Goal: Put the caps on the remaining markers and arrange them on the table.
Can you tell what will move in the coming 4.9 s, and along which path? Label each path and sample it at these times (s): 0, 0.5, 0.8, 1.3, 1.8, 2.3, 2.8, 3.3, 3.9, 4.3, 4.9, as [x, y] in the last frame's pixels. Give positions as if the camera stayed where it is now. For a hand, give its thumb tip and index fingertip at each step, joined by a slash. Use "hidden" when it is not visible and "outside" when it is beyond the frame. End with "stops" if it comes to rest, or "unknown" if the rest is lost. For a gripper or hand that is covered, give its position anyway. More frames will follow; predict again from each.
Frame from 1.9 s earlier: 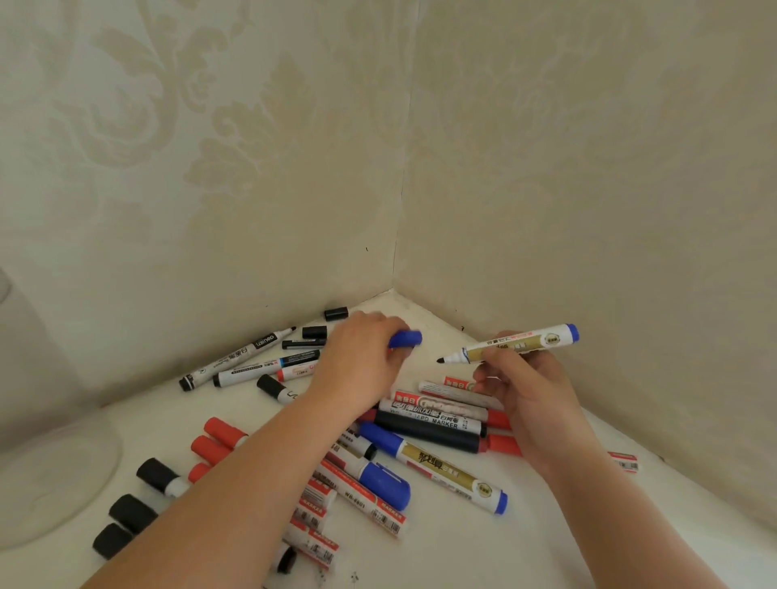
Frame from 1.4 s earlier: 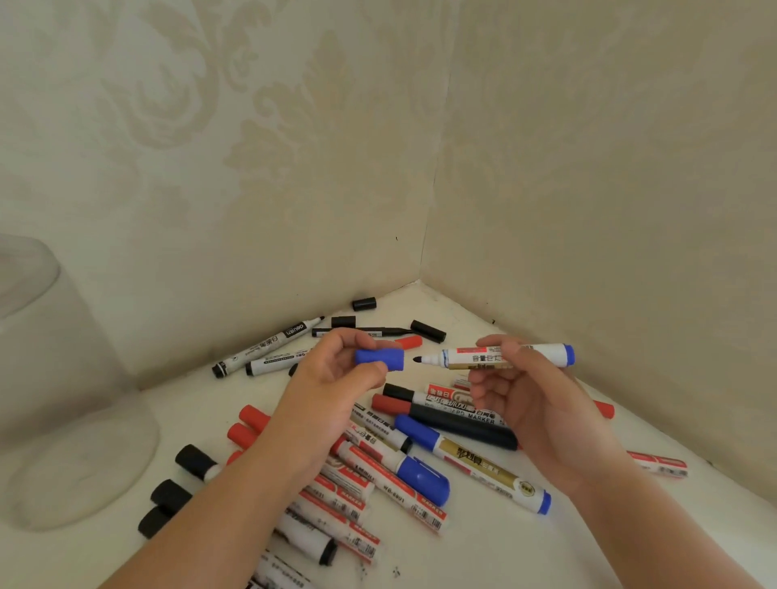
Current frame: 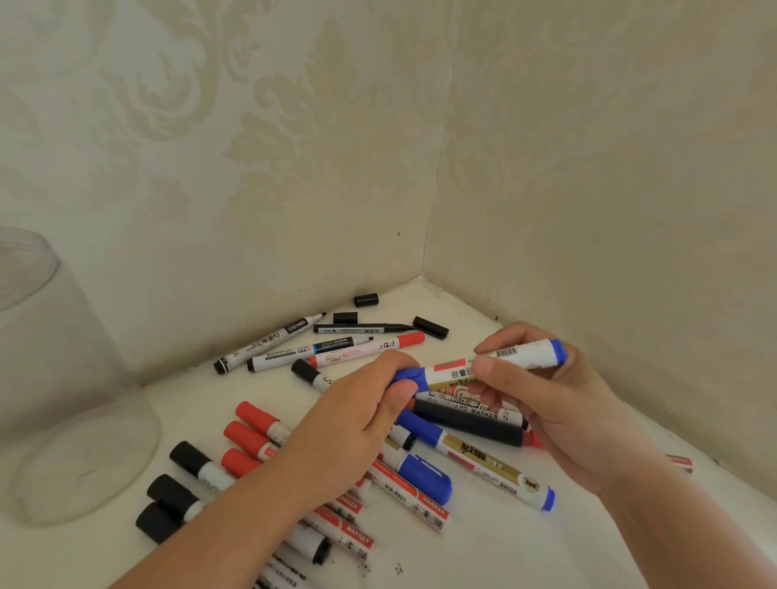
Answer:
blue marker with gold label: [486, 366] [472, 358] [425, 364] stops
blue marker cap: [410, 380] [415, 361] [374, 367] [388, 366] stops
thin black marker: [363, 328] [363, 328] [363, 328] [363, 328] [363, 328] [367, 325] [364, 332] [360, 317] [382, 329] [396, 331] [386, 356]
slim black cap with clip: [430, 327] [430, 327] [430, 327] [431, 330] [419, 303] [433, 312] [431, 316] [420, 312] [401, 327] [434, 317] [427, 331]
white marker with black and blue label: [306, 352] [306, 352] [306, 352] [340, 333] [351, 328] [353, 343] [353, 343] [353, 343] [353, 343] [353, 343] [336, 341]
left hand: [416, 384]/[432, 378] [344, 331]/[358, 319] [324, 319]/[332, 308] [349, 330]/[348, 327] [364, 334]/[373, 314] [351, 323]/[362, 317] [353, 322]/[354, 324] [357, 316]/[356, 307] [376, 335]/[379, 330] [306, 303]/[324, 296] [354, 331]/[349, 319]
right hand: [500, 384]/[474, 360] [472, 345]/[471, 343] [437, 356]/[427, 354] [436, 330]/[431, 326] [430, 308]/[411, 302] [444, 309]/[428, 306] [440, 312]/[425, 308] [423, 313]/[411, 302] [409, 329]/[396, 319] [438, 313]/[423, 310] [393, 314]/[372, 313]

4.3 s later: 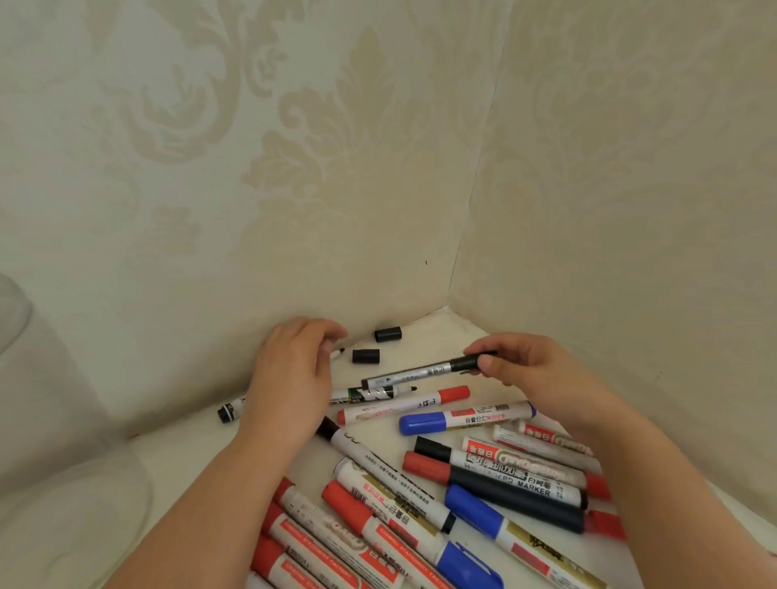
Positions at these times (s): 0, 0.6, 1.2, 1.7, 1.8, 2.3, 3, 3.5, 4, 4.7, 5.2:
thin black marker: [422, 372] [408, 397] stops
slim black cap with clip: [470, 362] [465, 375] [460, 387] stops
white marker with black and blue label: [346, 396] [362, 389] [358, 366] [374, 374] [376, 376] [396, 390] [397, 389] [381, 413] [381, 413] hidden hidden
black marker cap: [365, 356] [365, 356] [406, 336] [445, 365] [444, 366] [441, 383] [444, 382] [447, 394] hidden hidden hidden
white marker with black label: [237, 408] [237, 408] [237, 408] [237, 408] [237, 408] [237, 408] [237, 408] [327, 365] [296, 389] [440, 394] [445, 405]
black marker cap: [387, 334] [387, 334] [387, 334] [387, 334] [387, 334] [387, 334] [387, 334] [387, 334] [393, 348] [516, 389] [513, 407]
left hand: [324, 341]/[345, 332] [377, 374]/[371, 358] [370, 360]/[365, 350] [386, 381]/[396, 358] [387, 383]/[397, 360] [411, 394]/[412, 375] [417, 398]/[422, 375] [345, 351]/[334, 338] [319, 379]/[331, 350] [444, 392]/[455, 354] [441, 409]/[457, 379]
right hand: [474, 357]/[458, 353] [421, 355]/[397, 352] [408, 337]/[404, 331] [450, 372]/[441, 354] [449, 373]/[440, 352] [443, 391]/[431, 376] [444, 387]/[435, 382] [419, 342]/[404, 337] [383, 342]/[387, 333] [529, 395]/[505, 371] [509, 424]/[498, 395]

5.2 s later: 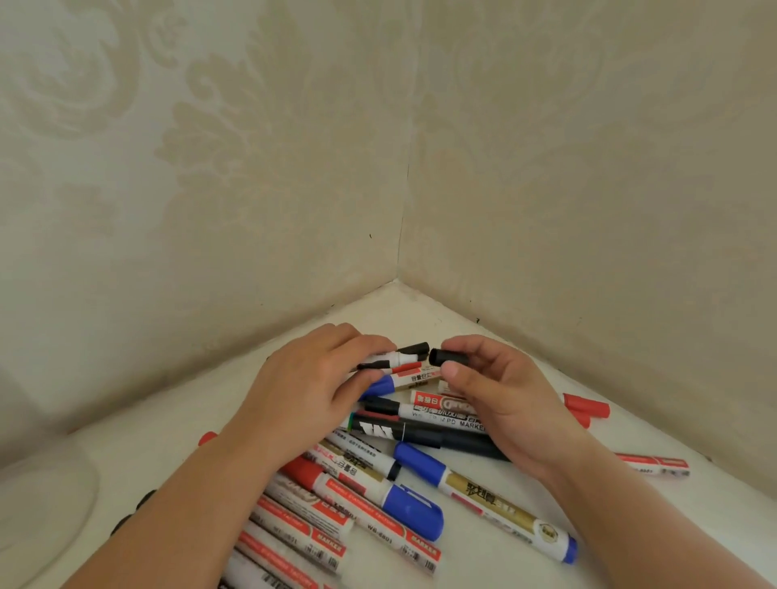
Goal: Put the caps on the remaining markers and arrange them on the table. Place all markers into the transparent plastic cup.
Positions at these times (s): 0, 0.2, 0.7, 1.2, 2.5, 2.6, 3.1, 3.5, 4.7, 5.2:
transparent plastic cup: [30, 474] [30, 474] [30, 474] [30, 474] [30, 474] [30, 474] outside [1, 522] [239, 542] [35, 517]
white marker with black label: [382, 362] [387, 364] [399, 371] [391, 388] [387, 396] stops
black marker cap: [447, 358] [445, 362] [434, 370] [449, 375] [441, 410] stops
bunch of three black-capped markers: hidden hidden hidden outside outside [216, 582] [231, 562] [261, 562] outside [68, 564]
bunch of three red-capped markers: [291, 528] [291, 528] [291, 528] [291, 528] [291, 528] [291, 528] [291, 528] [291, 528] [291, 528] [278, 506]
left hand: [382, 367]/[397, 340] [384, 371]/[400, 346] [399, 377]/[401, 363] [387, 353]/[386, 327] outside/[42, 395] outside [35, 519]/outside outside outside/[44, 527] outside
right hand: [443, 374]/[434, 349] [438, 378]/[430, 352] [420, 370]/[409, 355] [432, 380]/[423, 370] outside outside outside outside/[266, 543] unknown

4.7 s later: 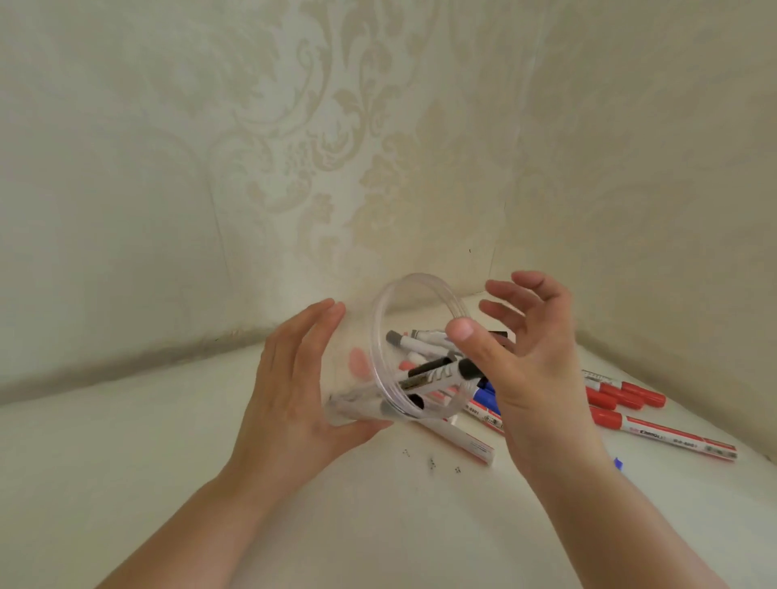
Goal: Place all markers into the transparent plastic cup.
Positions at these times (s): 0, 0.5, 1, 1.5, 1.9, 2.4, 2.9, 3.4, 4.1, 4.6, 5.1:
transparent plastic cup: [395, 352] [320, 313] [332, 320] [387, 360] [389, 364] [374, 355] [358, 343] [345, 339] [353, 345] [375, 362] [366, 349]
bunch of three black-capped markers: [407, 386] [321, 345] [337, 372] [383, 401] [383, 402] [370, 398] [358, 390] [349, 386] [352, 393] [373, 404] [367, 396]
bunch of three red-capped markers: [447, 431] [396, 385] [383, 407] [552, 279] [441, 349] [399, 364] [359, 363] [353, 360] [359, 365] [376, 379] [373, 373]
gold-label marker with wide blue cap: [466, 388] [466, 388] [466, 388] [466, 388] hidden hidden hidden [490, 341] [468, 342] [361, 360] [356, 358]
red-capped white marker: [480, 413] [480, 413] [480, 413] [480, 413] [480, 413] [463, 402] [448, 392] [509, 341] [534, 319] [511, 332] [508, 289]
left hand: [400, 416]/[342, 298] [355, 388]/[270, 281] [356, 386]/[272, 277] [381, 411]/[335, 301] [379, 411]/[338, 301] [371, 405]/[325, 295] [364, 400]/[311, 290] [355, 399]/[300, 293] [359, 403]/[306, 297] [366, 401]/[336, 302] [367, 404]/[321, 296]
right hand: [451, 325]/[502, 262] [397, 424]/[398, 383] [396, 409]/[400, 392] [500, 270]/[488, 296] [433, 303]/[501, 254] [386, 356]/[426, 325] [439, 393]/[442, 366] [475, 319]/[473, 353] [474, 323]/[469, 333] [472, 307]/[465, 337] [485, 297]/[477, 296]

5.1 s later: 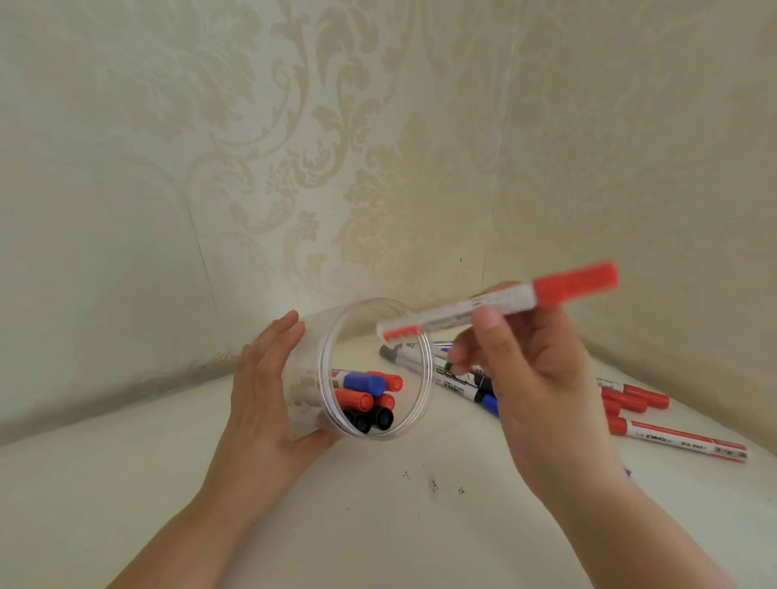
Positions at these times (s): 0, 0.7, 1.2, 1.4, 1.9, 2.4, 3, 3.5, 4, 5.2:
transparent plastic cup: [358, 369] [348, 361] [334, 353] [341, 361] [348, 362] [348, 359] [371, 378] [319, 335] [318, 335] [334, 356]
bunch of three black-capped markers: [362, 419] [350, 411] [338, 405] [346, 411] [351, 413] [350, 410] [369, 429] [330, 383] [329, 385] [341, 408]
bunch of three red-capped markers: [364, 396] [356, 391] [345, 386] [351, 390] [356, 392] [355, 390] [374, 406] [345, 365] [343, 366] [357, 387]
gold-label marker with wide blue cap: [346, 380] [343, 377] [334, 372] [340, 376] [343, 378] [342, 375] [361, 387] [340, 353] [336, 354] [350, 372]
red-capped white marker: [498, 301] [366, 359] [358, 353] [363, 357] [368, 359] [365, 356] [387, 371] [358, 333] [357, 333] [368, 354]
blue marker with gold label: [492, 404] [492, 404] [580, 383] [583, 395] [513, 391] [596, 332] [508, 347] [311, 364] [307, 365] [325, 381]
black-capped white marker: hidden [449, 381] [449, 381] [449, 381] [449, 381] [449, 381] [449, 381] [449, 381] [458, 430] [603, 410]
white marker with dark green label: [437, 366] [437, 366] [437, 366] [437, 366] [449, 386] [508, 213] [365, 320] [295, 372] [293, 373] [308, 393]
black-bodied marker with red cap: [531, 398] [531, 398] [531, 398] [531, 398] [531, 398] [531, 398] [531, 398] [531, 398] [531, 398] [586, 390]
red-capped marker with red stripe: [662, 437] [662, 437] [662, 437] [662, 437] [662, 437] [662, 437] [662, 437] [662, 437] [662, 437] [607, 433]
left hand: [362, 427]/[307, 318] [350, 429]/[297, 316] [346, 422]/[284, 315] [348, 424]/[291, 316] [353, 426]/[295, 315] [352, 426]/[292, 312] [368, 428]/[322, 321] [351, 410]/[262, 308] [336, 416]/[261, 307] [339, 427]/[283, 312]
right hand: [475, 310]/[468, 309] [507, 364]/[509, 361] [541, 338]/[531, 346] [522, 361]/[540, 371] [474, 388]/[494, 391] [541, 292]/[539, 274] [493, 290]/[483, 342] [439, 362]/[437, 365] [494, 428]/[489, 413] [615, 422]/[612, 403]

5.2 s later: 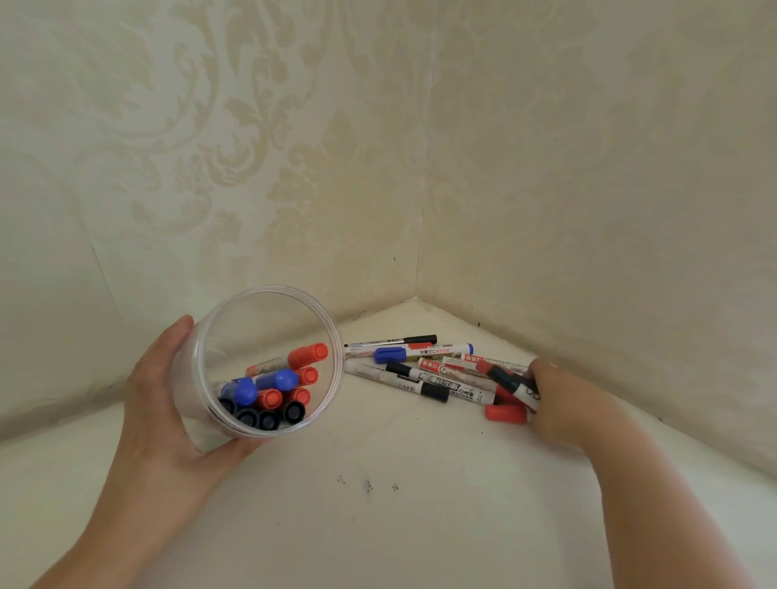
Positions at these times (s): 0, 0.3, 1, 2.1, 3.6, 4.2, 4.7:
transparent plastic cup: [259, 364] [311, 398] [338, 398] [278, 356] [312, 380] [290, 372] [298, 388]
white marker with black label: [391, 379] [391, 379] hidden [370, 426] [430, 339] hidden hidden
black marker cap: [435, 392] [435, 392] hidden [409, 441] [562, 309] hidden hidden
bunch of three black-capped markers: [268, 418] [314, 450] [335, 456] [287, 413] [315, 436] [297, 429] [305, 444]
bunch of three red-capped markers: [285, 395] [326, 424] [350, 427] [309, 390] [331, 410] [319, 401] [325, 415]
gold-label marker with wide blue cap: [276, 380] [316, 406] [340, 409] [305, 374] [330, 394] [316, 384] [323, 398]
red-capped white marker: [294, 359] [332, 382] hidden [331, 343] [357, 371] [343, 356] [352, 370]
blue marker with gold label: [242, 392] [286, 415] [304, 418] [261, 390] [283, 403] [273, 402] [281, 414]
black-capped white marker: [524, 393] [485, 347] [414, 367] [278, 373] [293, 383] [294, 386] [302, 400]
white marker with dark green label: [226, 407] hidden hidden [237, 406] [273, 425] [250, 418] [259, 435]
black-bodied marker with red cap: [504, 378] [466, 323] [318, 366] [299, 355] [311, 372] [310, 362] [314, 373]
red-capped marker with red stripe: [524, 415] [453, 300] hidden hidden hidden hidden hidden
black-capped marker with red label: [443, 383] [443, 383] hidden [397, 414] [439, 302] hidden hidden
red-capped marker with red logo: [467, 379] [467, 379] [467, 379] [467, 379] [467, 379] [467, 379] [498, 382]
pair of red-capped white markers: [492, 367] [492, 367] [492, 367] [492, 367] [492, 367] [492, 367] [508, 370]
left hand: [268, 438]/[197, 320] [320, 463]/[266, 323] [336, 445]/[269, 327] [318, 447]/[226, 323] [315, 441]/[259, 328] [291, 444]/[246, 356] [322, 484]/[259, 339]
right hand: [534, 404]/[532, 387] [451, 328]/[469, 343] [347, 350]/[444, 281] [392, 452]/[389, 420] [511, 266]/[478, 275] [425, 362]/[431, 340] [490, 386]/[528, 353]

